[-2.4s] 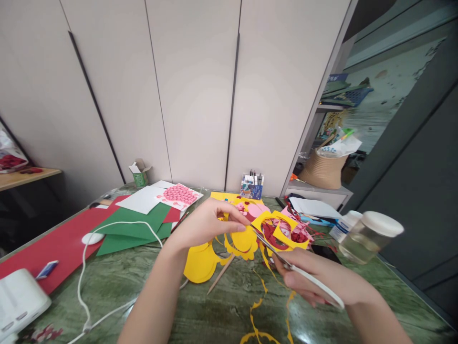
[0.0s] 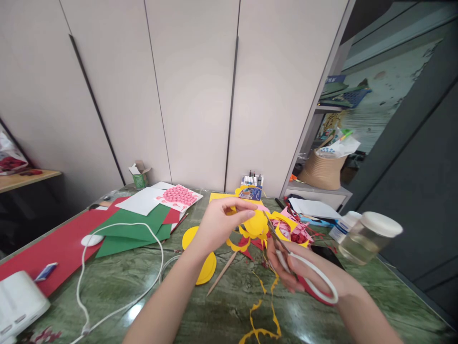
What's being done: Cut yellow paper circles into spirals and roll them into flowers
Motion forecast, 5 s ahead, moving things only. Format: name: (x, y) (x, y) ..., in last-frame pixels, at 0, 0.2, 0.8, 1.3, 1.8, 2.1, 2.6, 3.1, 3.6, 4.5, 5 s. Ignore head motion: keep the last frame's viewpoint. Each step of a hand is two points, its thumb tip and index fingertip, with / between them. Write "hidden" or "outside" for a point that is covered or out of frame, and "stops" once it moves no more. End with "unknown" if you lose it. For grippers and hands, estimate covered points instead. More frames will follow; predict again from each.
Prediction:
red and white handled scissors: (288, 254) (288, 252) (283, 250) (280, 248) (283, 253) (283, 255) (286, 265) (287, 276) (286, 281) (287, 260) (288, 262)
scalloped yellow paper spiral: (253, 225) (256, 224) (256, 222) (255, 222) (250, 225) (244, 230) (238, 241) (233, 256) (229, 262) (241, 224) (241, 226)
left hand: (255, 212)/(259, 210) (257, 211)/(259, 207) (255, 210)/(256, 208) (255, 209)/(255, 206) (251, 211)/(251, 211) (248, 216)/(250, 216) (246, 229)/(248, 229) (246, 244)/(248, 245) (244, 255)/(247, 256) (243, 217)/(247, 211) (244, 219)/(248, 212)
right hand: (290, 256)/(279, 270) (289, 253)/(278, 271) (277, 246)/(273, 262) (273, 244)/(277, 263) (273, 252)/(277, 266) (274, 257)/(282, 273) (274, 275)/(287, 282) (275, 291)/(293, 295) (274, 301)/(292, 305) (270, 265)/(286, 275) (273, 268)/(287, 280)

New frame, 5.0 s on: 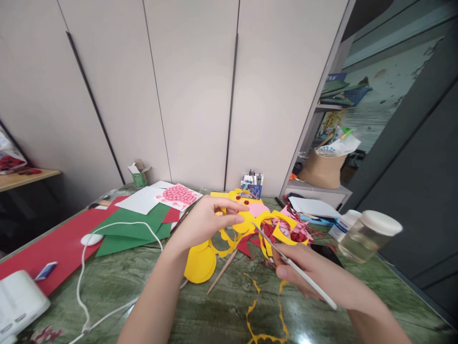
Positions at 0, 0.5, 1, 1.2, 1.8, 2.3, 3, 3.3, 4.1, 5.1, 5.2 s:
red and white handled scissors: (288, 261) (287, 264) (284, 257) (285, 253) (289, 251) (288, 249) (287, 250) (286, 250) (287, 254) (289, 272) (289, 272)
scalloped yellow paper spiral: (241, 225) (238, 231) (246, 221) (255, 216) (262, 219) (262, 218) (257, 220) (256, 220) (251, 225) (238, 247) (237, 249)
left hand: (244, 218)/(248, 211) (244, 224)/(248, 217) (247, 214)/(253, 208) (253, 211)/(257, 203) (261, 214)/(262, 204) (262, 213)/(262, 202) (257, 213)/(260, 203) (254, 212)/(259, 203) (249, 213)/(263, 205) (243, 233)/(256, 234) (242, 234)/(256, 237)
right hand: (273, 267)/(287, 279) (272, 272)/(287, 282) (276, 262)/(276, 272) (284, 258)/(270, 264) (283, 250)/(273, 259) (280, 247)/(280, 267) (279, 246)/(280, 262) (277, 250)/(278, 265) (277, 259)/(285, 271) (277, 286)/(288, 288) (278, 287)/(283, 289)

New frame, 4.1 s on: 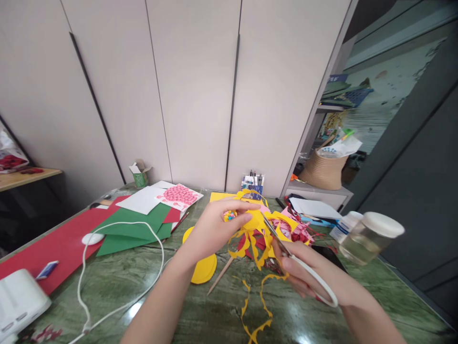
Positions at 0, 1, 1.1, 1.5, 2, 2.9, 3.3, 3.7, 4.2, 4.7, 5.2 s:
red and white handled scissors: (289, 255) (290, 273) (291, 273) (289, 273) (289, 263) (296, 255) (294, 253) (292, 252) (291, 252) (291, 252) (289, 258)
scalloped yellow paper spiral: (253, 226) (239, 248) (238, 250) (238, 250) (243, 236) (262, 227) (265, 227) (266, 227) (266, 227) (260, 228) (248, 236)
left hand: (251, 214)/(265, 206) (244, 234)/(258, 235) (244, 235)/(258, 238) (244, 237)/(258, 239) (247, 221)/(255, 220) (261, 215)/(264, 209) (262, 213)/(262, 208) (263, 214)/(261, 210) (263, 213)/(262, 208) (259, 214)/(259, 210) (252, 221)/(254, 219)
right hand: (278, 260)/(286, 272) (279, 287)/(289, 290) (280, 288)/(285, 291) (279, 288)/(282, 289) (281, 276)/(290, 282) (295, 257)/(288, 273) (288, 253)/(276, 263) (285, 251)/(282, 267) (281, 249)/(283, 265) (278, 253)/(284, 268) (278, 264)/(287, 278)

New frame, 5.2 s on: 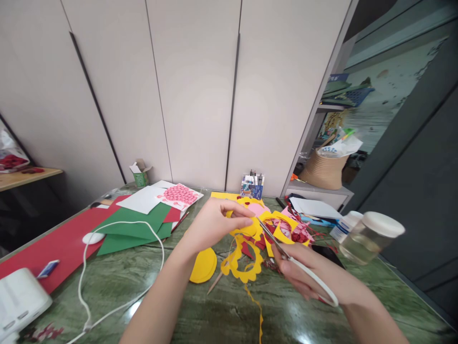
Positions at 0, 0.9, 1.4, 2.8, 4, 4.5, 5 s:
red and white handled scissors: (288, 257) (288, 259) (289, 254) (289, 274) (284, 251) stops
scalloped yellow paper spiral: (248, 235) (243, 233) (247, 226) (237, 248) (253, 224) stops
left hand: (251, 221)/(254, 218) (247, 220)/(251, 218) (245, 218)/(249, 211) (238, 239)/(247, 237) (251, 215)/(257, 209) stops
right hand: (277, 264)/(286, 278) (275, 267)/(290, 276) (274, 260)/(285, 271) (279, 288)/(278, 286) (282, 253)/(274, 266) (278, 249)/(275, 262) (275, 247)/(276, 263)

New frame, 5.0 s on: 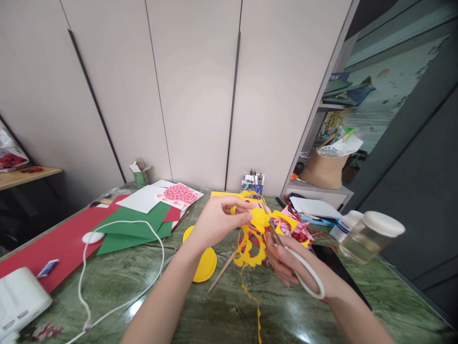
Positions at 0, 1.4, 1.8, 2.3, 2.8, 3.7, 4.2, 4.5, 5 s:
red and white handled scissors: (284, 248) (286, 261) (287, 265) (287, 270) (285, 254) (280, 246) stops
scalloped yellow paper spiral: (256, 225) (244, 231) (242, 239) (240, 244) (243, 223) (257, 217) (258, 216) (257, 216) (252, 214)
left hand: (252, 217)/(259, 209) (244, 220)/(256, 223) (241, 228)/(255, 232) (240, 233)/(253, 239) (243, 218)/(254, 213) (256, 212)/(261, 201) (258, 211)/(262, 201) (254, 210)/(262, 201) (247, 209)/(259, 203)
right hand: (275, 246)/(276, 262) (275, 270)/(284, 278) (278, 278)/(291, 283) (277, 285)/(282, 286) (269, 262)/(286, 270) (273, 244)/(272, 258) (270, 241)/(271, 255) (269, 241)/(271, 257) (269, 245)/(273, 263)

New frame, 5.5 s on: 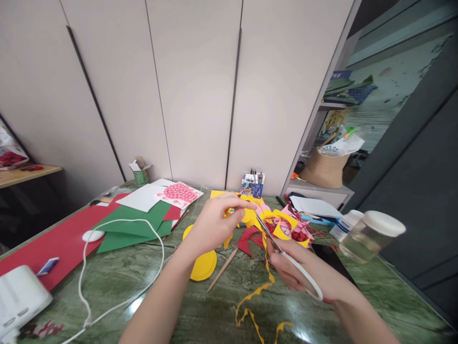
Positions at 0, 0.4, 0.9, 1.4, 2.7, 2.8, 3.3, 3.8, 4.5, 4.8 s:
red and white handled scissors: (281, 252) (284, 260) (284, 266) (284, 259) (278, 249) (279, 248) (279, 245) (281, 244) (282, 254) (281, 259)
scalloped yellow paper spiral: (247, 218) (242, 228) (238, 237) (242, 228) (245, 221) (249, 219) (254, 220) (254, 220) (243, 227) (236, 232)
left hand: (242, 210)/(262, 208) (240, 219)/(258, 223) (237, 227)/(254, 235) (242, 217)/(253, 219) (248, 212)/(255, 209) (250, 211)/(257, 207) (254, 210)/(259, 205) (254, 208)/(259, 203) (244, 217)/(251, 216) (241, 223)/(248, 222)
right hand: (269, 254)/(278, 268) (273, 266)/(282, 278) (272, 278)/(288, 283) (270, 267)/(287, 274) (270, 249)/(275, 266) (270, 247)/(274, 264) (270, 240)/(272, 255) (272, 242)/(274, 258) (269, 258)/(280, 273) (269, 266)/(280, 277)

